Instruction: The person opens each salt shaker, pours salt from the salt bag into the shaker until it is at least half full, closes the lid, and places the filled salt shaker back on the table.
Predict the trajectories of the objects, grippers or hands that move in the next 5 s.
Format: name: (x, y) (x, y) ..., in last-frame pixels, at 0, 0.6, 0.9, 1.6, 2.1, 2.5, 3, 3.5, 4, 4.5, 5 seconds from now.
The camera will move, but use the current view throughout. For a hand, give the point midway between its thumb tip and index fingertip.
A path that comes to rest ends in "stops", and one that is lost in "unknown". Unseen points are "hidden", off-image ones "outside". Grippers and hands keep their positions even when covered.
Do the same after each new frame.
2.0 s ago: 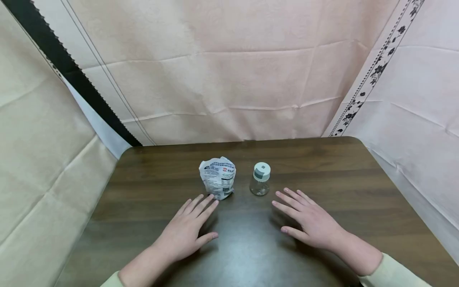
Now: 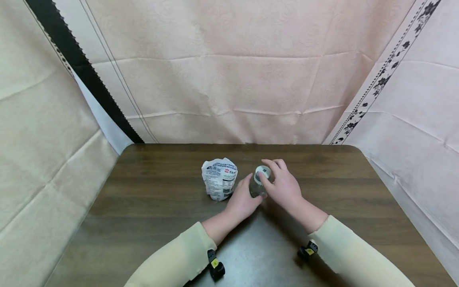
pale green shaker lid: (263, 174) (261, 174) (260, 175) (260, 178) (262, 180) stops
left hand: (257, 182) (259, 182) (260, 184) (265, 189) stops
right hand: (259, 167) (256, 171) (256, 173) (257, 177) (256, 178) (257, 179) (256, 180) (257, 183) (258, 184) (257, 180) (257, 180)

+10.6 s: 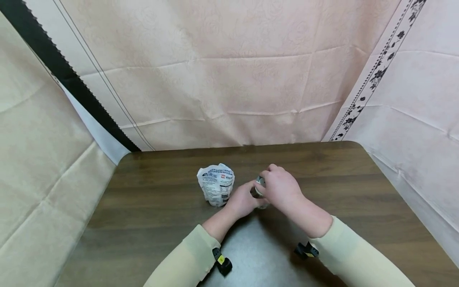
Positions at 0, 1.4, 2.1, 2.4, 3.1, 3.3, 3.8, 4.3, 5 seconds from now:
pale green shaker lid: (260, 183) (263, 184) (261, 183) (262, 183) (269, 179) (273, 179) (282, 182) (286, 190) (287, 191)
right hand: (258, 184) (256, 182) (254, 184) (255, 184) (262, 177) (266, 177) (276, 180) (280, 188) (281, 190)

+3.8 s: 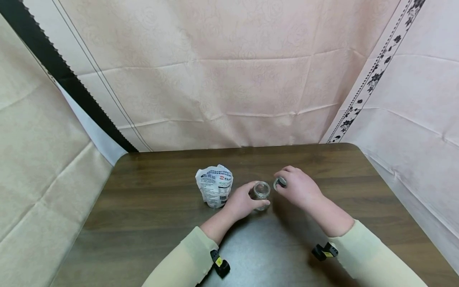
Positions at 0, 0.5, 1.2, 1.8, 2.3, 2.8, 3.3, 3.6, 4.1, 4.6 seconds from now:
pale green shaker lid: (280, 183) (284, 191) (286, 192) (286, 191) (288, 195) stops
left hand: (264, 191) (264, 191) (265, 190) (257, 193) (248, 205) (224, 210) (205, 208) (198, 202) (206, 192) (217, 191)
right hand: (275, 181) (278, 189) (280, 192) (278, 188) (279, 184) (273, 184) (263, 182) (248, 177) (224, 170) (212, 170)

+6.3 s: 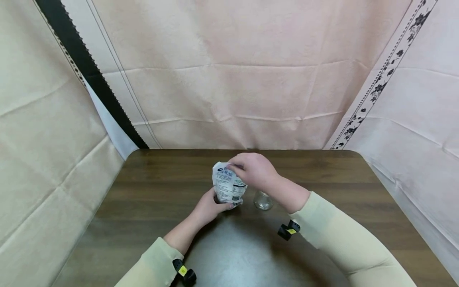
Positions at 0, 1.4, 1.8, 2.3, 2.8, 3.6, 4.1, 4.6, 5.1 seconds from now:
white printed salt bag: (229, 185) (242, 181) (241, 180) (241, 178) (241, 179) (242, 180) (243, 179) stops
left hand: (229, 196) (226, 192) (224, 188) (223, 185) (221, 182) (221, 182) (222, 179) stops
right hand: (226, 167) (260, 168) (262, 168) (264, 169) (265, 171) (266, 179) (267, 180) stops

